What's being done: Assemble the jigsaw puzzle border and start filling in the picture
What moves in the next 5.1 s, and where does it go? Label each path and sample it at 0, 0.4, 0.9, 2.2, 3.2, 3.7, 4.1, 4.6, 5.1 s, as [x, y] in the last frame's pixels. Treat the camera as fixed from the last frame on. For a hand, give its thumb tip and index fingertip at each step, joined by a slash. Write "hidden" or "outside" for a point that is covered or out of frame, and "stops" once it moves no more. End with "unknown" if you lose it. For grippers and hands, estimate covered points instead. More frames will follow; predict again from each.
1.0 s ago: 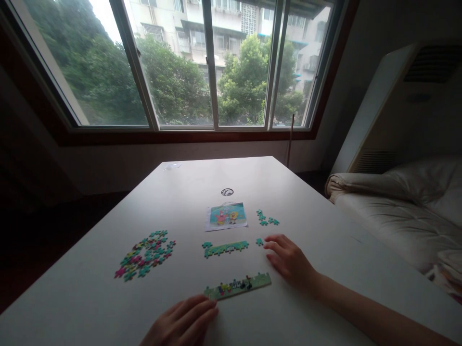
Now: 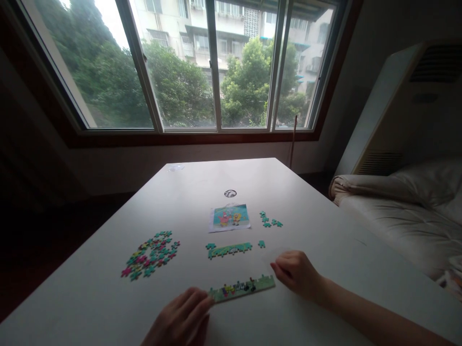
teal puzzle piece: [211, 246] [210, 246] [208, 245] [241, 233] [261, 233] stops
left hand: [203, 302]/[214, 294] [205, 247]/[207, 246] [201, 246]/[203, 245] [238, 233]/[237, 235] [212, 238]/[213, 238] [203, 247]/[201, 252] [203, 246]/[197, 256] stops
right hand: [274, 266]/[287, 280] [272, 262]/[284, 277] [271, 261]/[284, 276] [279, 238]/[274, 240] [274, 227]/[267, 227] [278, 228]/[272, 231] [276, 228]/[268, 226] [283, 216]/[276, 216] [275, 221]/[274, 215]

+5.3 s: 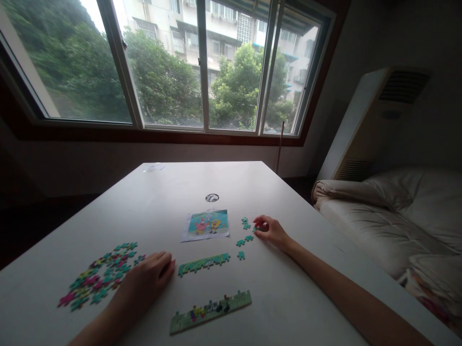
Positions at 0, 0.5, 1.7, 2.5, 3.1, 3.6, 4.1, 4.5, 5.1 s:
teal puzzle piece: [246, 227] [246, 227] [245, 234] stops
teal puzzle piece: [245, 221] [245, 221] [248, 228] [248, 231] [249, 233] [250, 233] [252, 233] [256, 235] [258, 239]
right hand: [257, 232]/[254, 225] [255, 234]/[248, 229] [251, 231]/[246, 226] [253, 231]/[247, 228] [254, 231]/[248, 231] [251, 235]/[243, 234] [255, 234]/[249, 232] [255, 234]/[256, 235] [259, 238]/[255, 238]

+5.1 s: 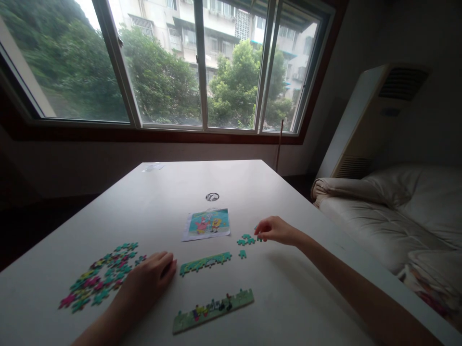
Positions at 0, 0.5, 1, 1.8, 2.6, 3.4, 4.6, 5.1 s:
teal puzzle piece: [260, 237] [260, 258] stops
teal puzzle piece: hidden [258, 228] hidden hidden [260, 231] [269, 249] stops
teal puzzle piece: hidden hidden hidden hidden hidden [263, 230] [261, 239] [259, 245]
right hand: [260, 237]/[257, 237] [257, 253]/[261, 252] [249, 248]/[244, 248] [254, 228]/[251, 222] [262, 233]/[259, 232] [268, 250]/[270, 247] [258, 238]/[256, 236] [257, 243]/[254, 241]

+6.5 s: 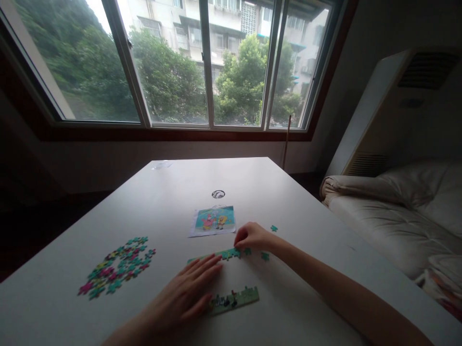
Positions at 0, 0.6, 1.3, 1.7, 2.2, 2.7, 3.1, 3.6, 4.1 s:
teal puzzle piece: [266, 256] [266, 256] [266, 256] [266, 256] [266, 256] [266, 256] [266, 256] [266, 256] [259, 246]
left hand: [206, 292]/[223, 267] [210, 297]/[225, 269] [210, 297]/[224, 269] [209, 298]/[223, 266] [180, 254]/[184, 254] [185, 263]/[189, 262] [184, 260]/[177, 270] stops
right hand: [239, 248]/[234, 248] [248, 256]/[247, 247] [243, 250]/[243, 248] [242, 247]/[243, 246] [244, 250]/[243, 248] [246, 251]/[246, 247] [242, 224]/[254, 235] [266, 244]/[279, 240] [257, 255]/[273, 254]

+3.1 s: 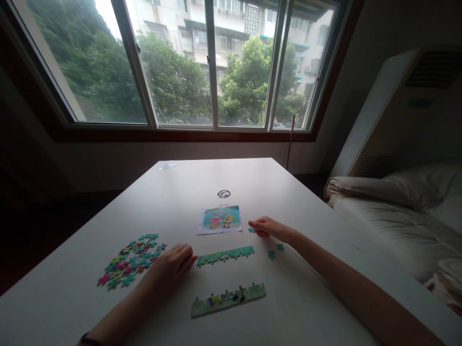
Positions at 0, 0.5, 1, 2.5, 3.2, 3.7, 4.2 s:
teal puzzle piece: [272, 255] [272, 255] [265, 244] stops
right hand: [248, 223]/[261, 233] [272, 242]/[284, 238] [264, 252]/[279, 252] [281, 246]/[277, 236] [280, 246]/[278, 235] [282, 246]/[279, 235] [283, 240]/[280, 233]

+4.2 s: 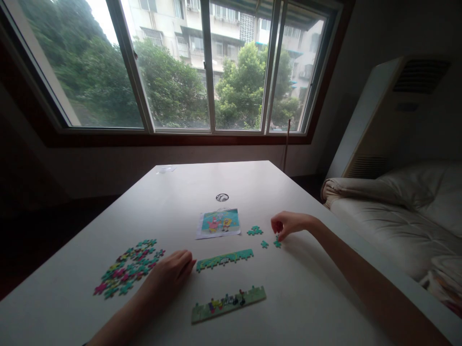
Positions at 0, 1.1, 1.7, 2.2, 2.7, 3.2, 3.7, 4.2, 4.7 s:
teal puzzle piece: [255, 228] [255, 228] [255, 228] [255, 228] [255, 228] [255, 228] [255, 228] [258, 229] [254, 240]
right hand: [281, 242]/[278, 235] [266, 243]/[262, 238] [268, 243]/[262, 236] [263, 230]/[270, 231] [265, 226]/[274, 228] [264, 226]/[274, 228] [258, 228]/[255, 225] [259, 230]/[256, 227] [252, 236]/[253, 235]

